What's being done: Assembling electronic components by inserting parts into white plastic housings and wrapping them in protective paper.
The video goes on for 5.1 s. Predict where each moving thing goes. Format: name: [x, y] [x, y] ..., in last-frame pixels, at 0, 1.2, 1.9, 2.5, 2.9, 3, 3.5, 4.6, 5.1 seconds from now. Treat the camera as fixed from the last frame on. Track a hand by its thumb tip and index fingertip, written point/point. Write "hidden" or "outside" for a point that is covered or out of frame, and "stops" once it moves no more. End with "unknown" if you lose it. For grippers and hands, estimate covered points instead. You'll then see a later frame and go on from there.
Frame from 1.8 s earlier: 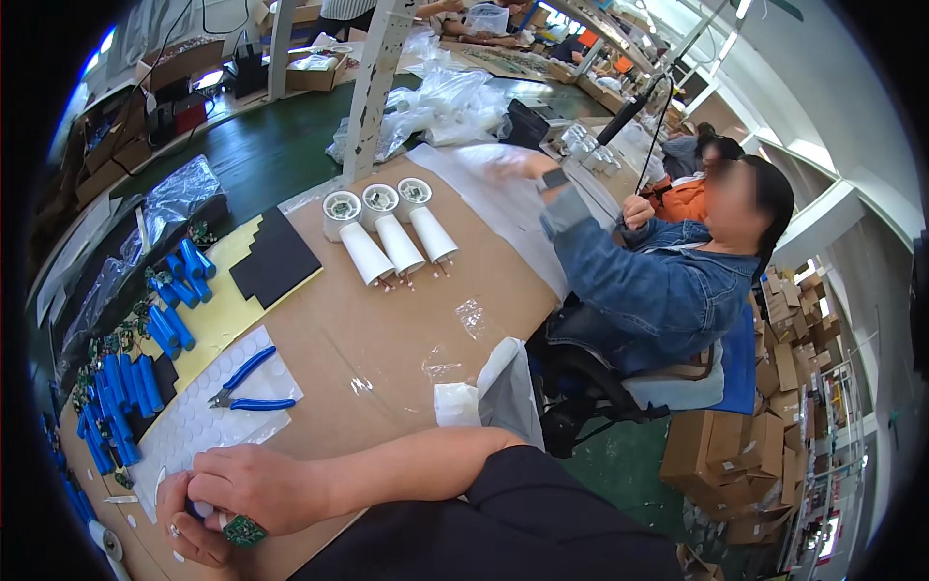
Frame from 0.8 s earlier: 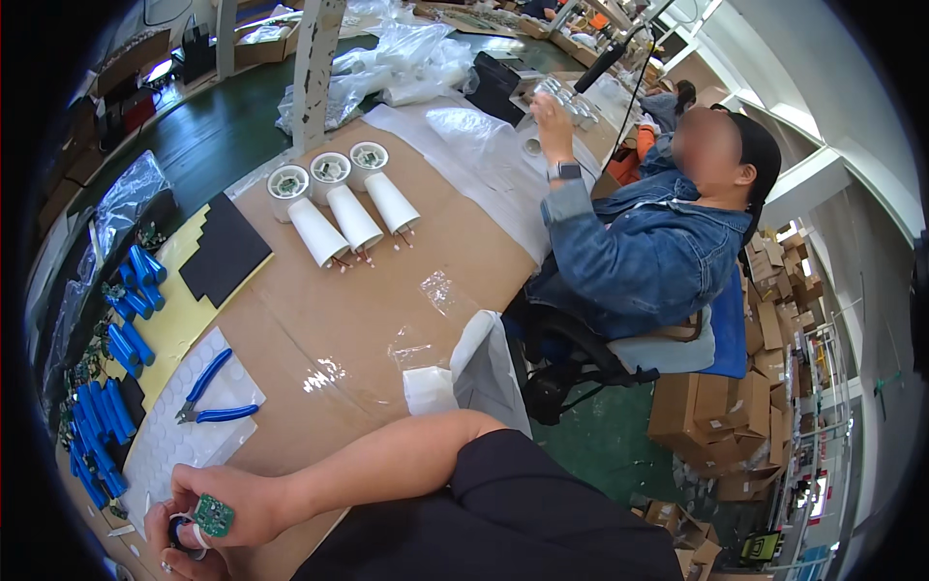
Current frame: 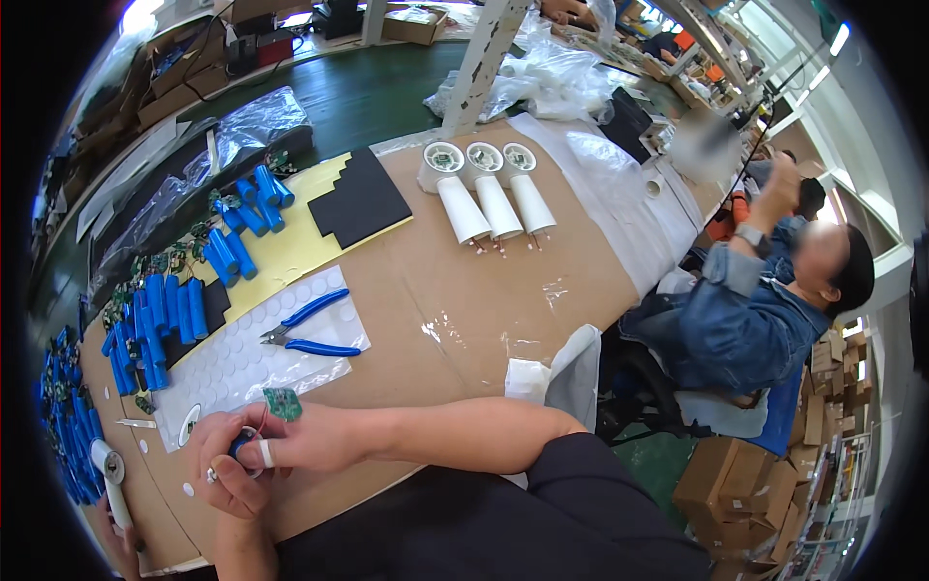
white plastic fan housing: [232, 444] [233, 445] [235, 440] [236, 448] [237, 439] [222, 423] [218, 428] [223, 432] [219, 399]
left hand: [220, 460]/[235, 421] [234, 445]/[241, 418] [226, 445]/[243, 420] [222, 459]/[239, 427] [240, 475]/[222, 414] [196, 439]/[171, 391] [166, 383]/[184, 365] [159, 389]/[168, 358] [186, 395]/[223, 367]
right hand: [245, 458]/[231, 448] [241, 452]/[234, 436] [238, 451]/[231, 435] [245, 478]/[211, 451] [246, 458]/[205, 419] [241, 442]/[207, 406] [256, 467]/[213, 435] [288, 483]/[244, 476] [286, 458]/[234, 443]

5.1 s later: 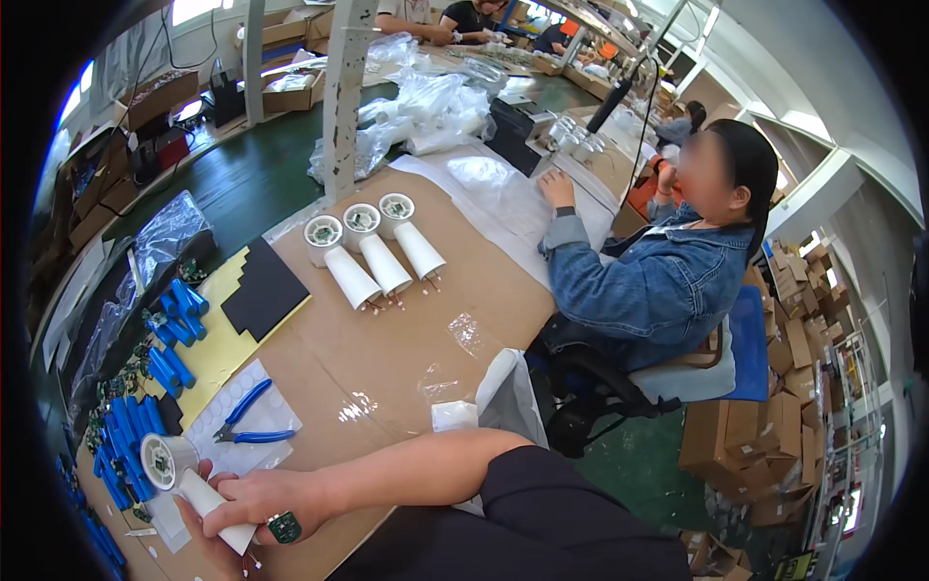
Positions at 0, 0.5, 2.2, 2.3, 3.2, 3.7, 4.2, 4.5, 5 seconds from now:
white plastic fan housing: [197, 494] [192, 499] [201, 485] [204, 489] [217, 475] [224, 475] [226, 481] [215, 491] [203, 484]
left hand: [172, 496]/[196, 465] [181, 481]/[210, 454] [193, 505]/[220, 478] [195, 508]/[221, 482] [206, 489]/[240, 460] [219, 486]/[241, 462] [222, 488]/[243, 465] [205, 503]/[222, 478] [209, 493]/[229, 473]
right hand: [266, 535]/[217, 529] [266, 555]/[225, 542] [255, 538]/[215, 526] [254, 541]/[213, 527] [267, 518]/[228, 517] [288, 514]/[234, 519] [294, 516]/[235, 521] [277, 528]/[226, 528] [277, 528]/[236, 525]

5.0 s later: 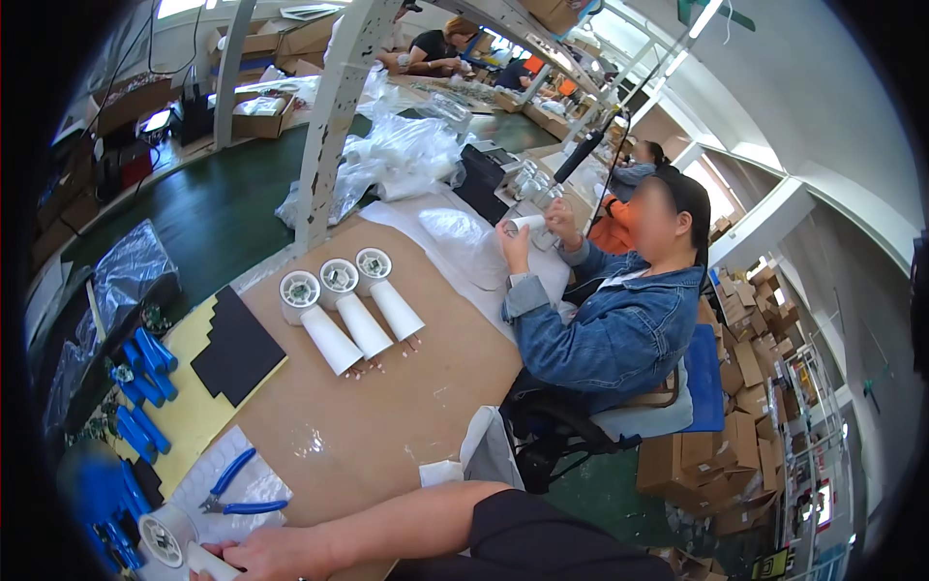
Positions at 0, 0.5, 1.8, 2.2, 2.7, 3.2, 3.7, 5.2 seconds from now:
white plastic fan housing: [192, 553] [189, 548] outside outside [185, 578] outside [189, 580] [203, 576]
left hand: [198, 561]/[213, 537] [202, 559]/[216, 535] [155, 570]/[160, 518] [162, 560]/[169, 528] [163, 548]/[163, 511] [161, 560]/[142, 519] [187, 560]/[194, 521] [176, 566]/[201, 552]
right hand: outside outside outside outside [236, 535]/[187, 514] [245, 571]/[195, 542] [264, 572]/outside outside

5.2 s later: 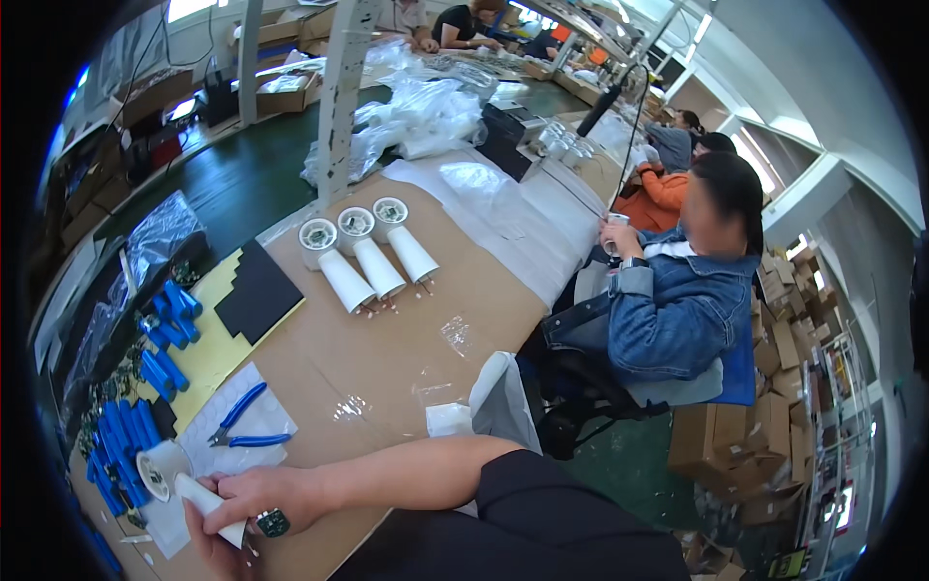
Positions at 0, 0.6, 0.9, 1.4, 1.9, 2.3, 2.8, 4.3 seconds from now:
white plastic fan housing: [195, 494] [191, 497] [188, 492] [154, 561] hidden hidden hidden hidden
white plastic fan housing: [337, 269] [337, 269] [337, 269] [337, 269] [343, 266] [328, 268] [240, 486] [243, 498]
left hand: [180, 500]/[208, 488] [187, 500]/[208, 488] [187, 503]/[211, 491] [153, 559]/[157, 547] unknown
right hand: [254, 535]/[216, 533] [255, 544]/[220, 538] [248, 539]/[217, 536] [230, 490]/[201, 476] [346, 306]/[347, 257] [347, 299]/[343, 259] [246, 507]/[205, 459] [248, 501]/[217, 469]

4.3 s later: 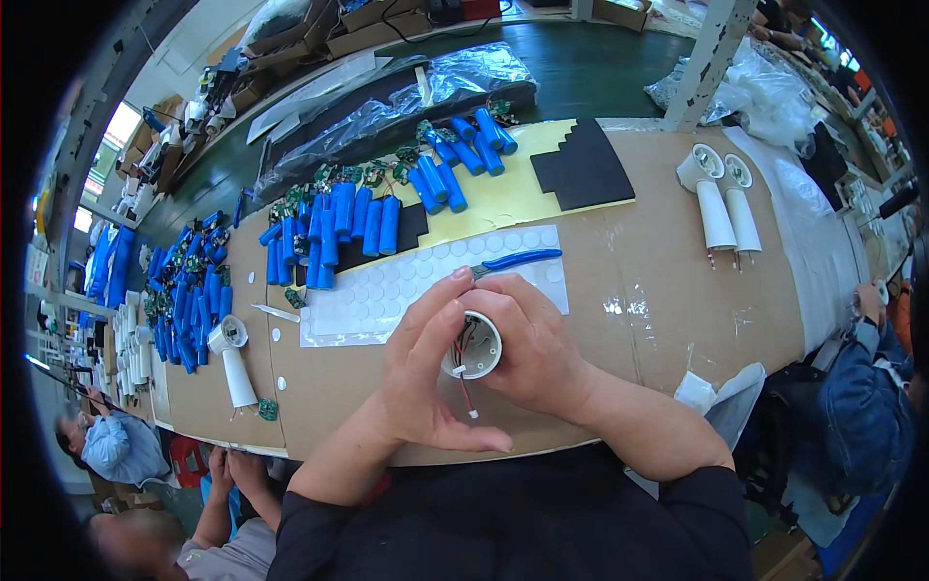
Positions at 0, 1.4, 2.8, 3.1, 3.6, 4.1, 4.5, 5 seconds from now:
white plastic fan housing: [470, 344] [453, 363] [371, 373] [369, 381] [382, 374] [378, 372] [381, 376] [382, 379]
small black foam pad: [418, 219] [418, 219] [418, 225] [415, 239] [408, 278] [397, 360] [395, 389] hidden
left hand: [507, 409]/[460, 288] [412, 327]/[494, 307] [366, 370]/[418, 365] [333, 372]/[397, 367] [335, 356]/[393, 355] [356, 360]/[421, 356] [395, 375]/[439, 368] [399, 378]/[451, 367]
right hand: [463, 349]/[464, 301] [457, 369]/[451, 318] [449, 235]/[444, 229] [432, 239]/[435, 238] [429, 220]/[433, 218] [471, 350]/[457, 332] [461, 411]/[435, 391] [461, 404]/[473, 410]

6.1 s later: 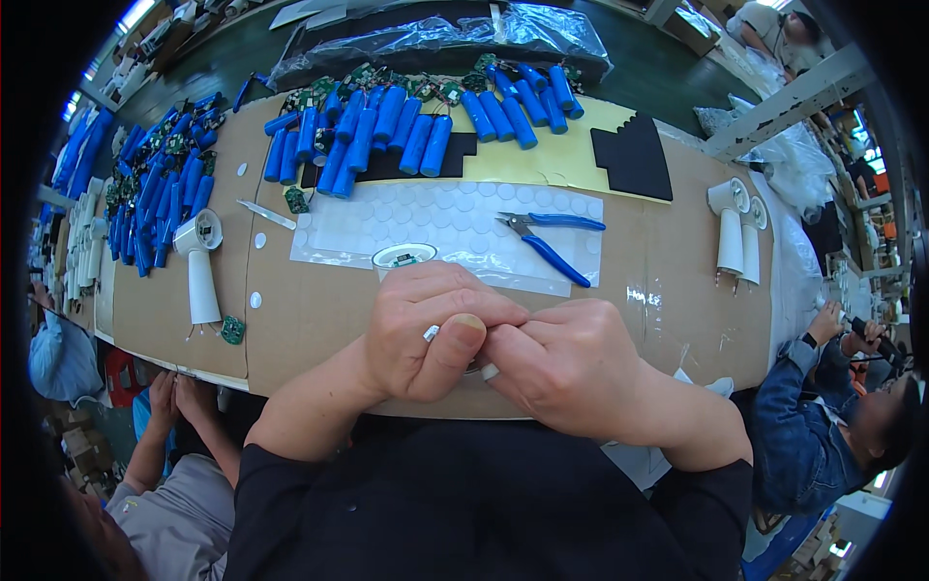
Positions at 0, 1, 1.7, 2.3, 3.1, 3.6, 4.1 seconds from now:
white plastic fan housing: [431, 317] [441, 322] [435, 326] [435, 325] [380, 279] [401, 293] [400, 291]
blue battery with circuit board: [478, 116] [478, 116] [478, 116] [478, 116] [478, 116] [471, 100] [522, 135]
left hand: [487, 324]/[510, 318] [458, 336]/[496, 330] [470, 340]/[503, 331] [458, 338]/[492, 332] [331, 231]/[414, 246] [371, 244]/[439, 257] [375, 241]/[441, 258]
right hand: [501, 358]/[516, 363] [499, 383]/[482, 367] [497, 372]/[505, 373] [477, 380]/[456, 358] [542, 232]/[543, 223] [466, 119]/[474, 107] [537, 139]/[524, 108]

